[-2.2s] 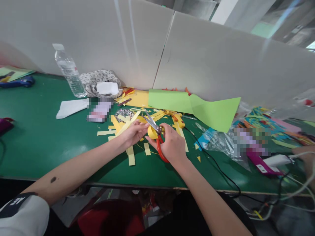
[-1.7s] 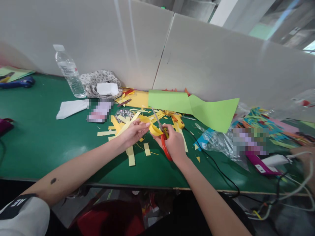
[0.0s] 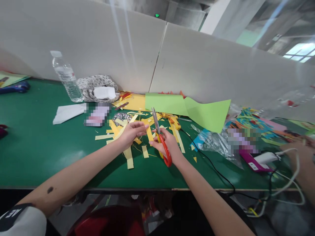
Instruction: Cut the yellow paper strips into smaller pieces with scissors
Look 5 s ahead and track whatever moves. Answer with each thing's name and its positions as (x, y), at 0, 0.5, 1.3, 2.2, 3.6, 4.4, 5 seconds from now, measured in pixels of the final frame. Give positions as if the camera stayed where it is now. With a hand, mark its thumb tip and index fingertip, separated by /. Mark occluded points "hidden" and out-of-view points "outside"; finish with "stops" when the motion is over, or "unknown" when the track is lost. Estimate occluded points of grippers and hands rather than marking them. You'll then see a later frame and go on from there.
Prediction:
scissors with red and yellow handles: (160, 136) (161, 137) (167, 158) (178, 160) (168, 137) (169, 135) (168, 134)
left hand: (149, 126)/(145, 126) (147, 124)/(144, 124) (126, 116)/(127, 116) (153, 115)/(153, 116) (145, 141)/(144, 146) (150, 144)/(142, 138) (152, 148)/(140, 139)
right hand: (150, 142)/(153, 133) (152, 143)/(154, 133) (153, 158)/(156, 153) (163, 158)/(165, 155) (155, 134)/(158, 133) (155, 130)/(161, 129) (152, 135)/(161, 129)

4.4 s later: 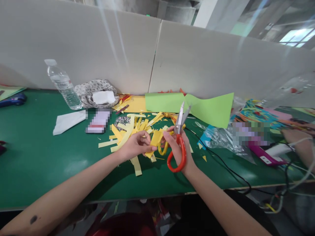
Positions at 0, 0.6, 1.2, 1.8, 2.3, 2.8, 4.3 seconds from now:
scissors with red and yellow handles: (177, 138) (175, 136) (181, 132) (183, 132) (188, 132) (184, 133) (185, 135)
left hand: (157, 148)/(148, 142) (159, 152)/(145, 144) (159, 150)/(145, 144) (159, 149)/(146, 143) (158, 150)/(146, 144) (156, 149)/(145, 142) (158, 152)/(158, 148)
right hand: (162, 134)/(168, 131) (158, 138)/(166, 131) (165, 132)/(175, 128) (166, 133)/(176, 128) (169, 131)/(179, 126) (166, 134)/(176, 127) (166, 135)/(177, 130)

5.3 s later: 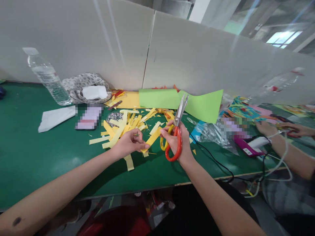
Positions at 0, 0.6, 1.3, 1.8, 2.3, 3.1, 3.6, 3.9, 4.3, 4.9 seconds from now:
scissors with red and yellow handles: (176, 129) (175, 129) (181, 126) (183, 126) (183, 127) (163, 138) (168, 134) (170, 132) (173, 131) (175, 130)
yellow paper strip: (152, 138) (152, 138) (155, 135) (154, 133) (153, 132) (147, 139) (150, 139) (154, 139) stops
left hand: (150, 146)/(140, 141) (150, 146)/(139, 141) (148, 143)/(139, 139) (147, 139)/(138, 136) (144, 135)/(136, 134) (145, 132)/(149, 144) (152, 144)/(154, 150) (152, 153)/(149, 149) (152, 153)/(149, 148) (151, 152)/(148, 146)
right hand: (161, 129)/(168, 125) (159, 130)/(168, 125) (164, 126)/(174, 122) (166, 125)/(176, 122) (165, 126)/(174, 121) (151, 142)/(153, 135) (152, 135)/(160, 129) (154, 134)/(162, 127) (156, 132)/(164, 126) (157, 131)/(166, 125)

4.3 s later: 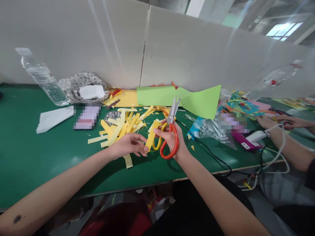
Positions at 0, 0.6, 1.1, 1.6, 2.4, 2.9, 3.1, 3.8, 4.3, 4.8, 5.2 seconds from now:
scissors with red and yellow handles: (170, 128) (172, 127) (176, 126) (164, 136) (162, 133) (151, 140) stops
yellow paper strip: (152, 136) (152, 136) (147, 127) (146, 148) (146, 144) (139, 130) (139, 130) (140, 132) stops
left hand: (150, 150)/(147, 146) (149, 150)/(146, 143) (139, 127)/(137, 126) (144, 134)/(142, 133) (147, 141)/(145, 141) (136, 125)/(134, 125) (135, 126)/(134, 125) (137, 126)/(135, 127) (137, 126)/(136, 127) (137, 126)/(136, 126) (134, 123)/(132, 125)
right hand: (153, 129)/(162, 123) (154, 128)/(163, 122) (158, 127)/(167, 121) (147, 138)/(155, 132) (147, 136)/(154, 129) (139, 147)/(148, 133) (137, 147)/(147, 133) (138, 145)/(149, 137) (140, 143)/(149, 137) stops

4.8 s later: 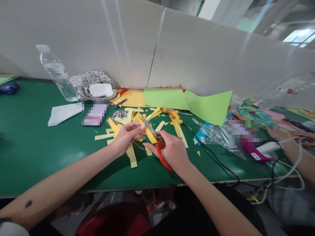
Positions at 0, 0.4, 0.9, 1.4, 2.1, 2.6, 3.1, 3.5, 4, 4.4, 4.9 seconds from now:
scissors with red and yellow handles: (158, 140) (157, 142) (157, 141) (157, 142) (158, 142) (159, 141) (159, 141) (158, 142) (158, 141) (167, 137) (173, 133)
yellow paper strip: (149, 132) (148, 133) (148, 137) (149, 140) (148, 142) (150, 146) (149, 142) (149, 146) (149, 145) (148, 137) (145, 133)
left hand: (145, 127)/(143, 127) (142, 124)/(140, 126) (144, 126)/(141, 128) (146, 128)/(144, 130) (147, 129)/(144, 132) (149, 134)/(147, 135) (148, 131)/(145, 132) (149, 134)/(147, 135) (149, 133)/(146, 134) (147, 127)/(141, 129) (141, 122)/(138, 123)
right hand: (147, 143)/(157, 139) (147, 144)/(156, 139) (148, 144)/(155, 138) (148, 145)/(156, 139) (151, 143)/(156, 139) (153, 143)/(157, 139) (152, 145)/(157, 137) (150, 146)/(155, 139) (152, 143)/(157, 138) (153, 138)/(160, 135) (159, 134)/(165, 133)

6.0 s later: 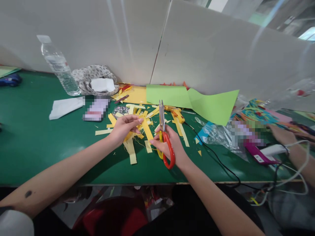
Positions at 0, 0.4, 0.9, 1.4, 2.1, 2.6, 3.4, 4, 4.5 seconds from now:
scissors with red and yellow handles: (164, 134) (164, 133) (179, 127) (177, 128) (169, 137) (198, 129) (183, 129) (182, 128) (181, 126)
left hand: (143, 119)/(140, 120) (142, 118)/(141, 119) (125, 101)/(124, 100) (121, 109)/(119, 110) (135, 99)/(132, 102) (153, 126)/(154, 116) (163, 138)/(159, 141) (151, 133)/(148, 137) (144, 123)/(139, 128)
right hand: (152, 142)/(156, 133) (152, 140)/(157, 132) (164, 126)/(171, 125) (162, 129)/(169, 127) (155, 138)/(160, 136) (180, 124)/(185, 123) (180, 131)/(185, 126) (180, 129)/(185, 125) (185, 126)/(184, 124)

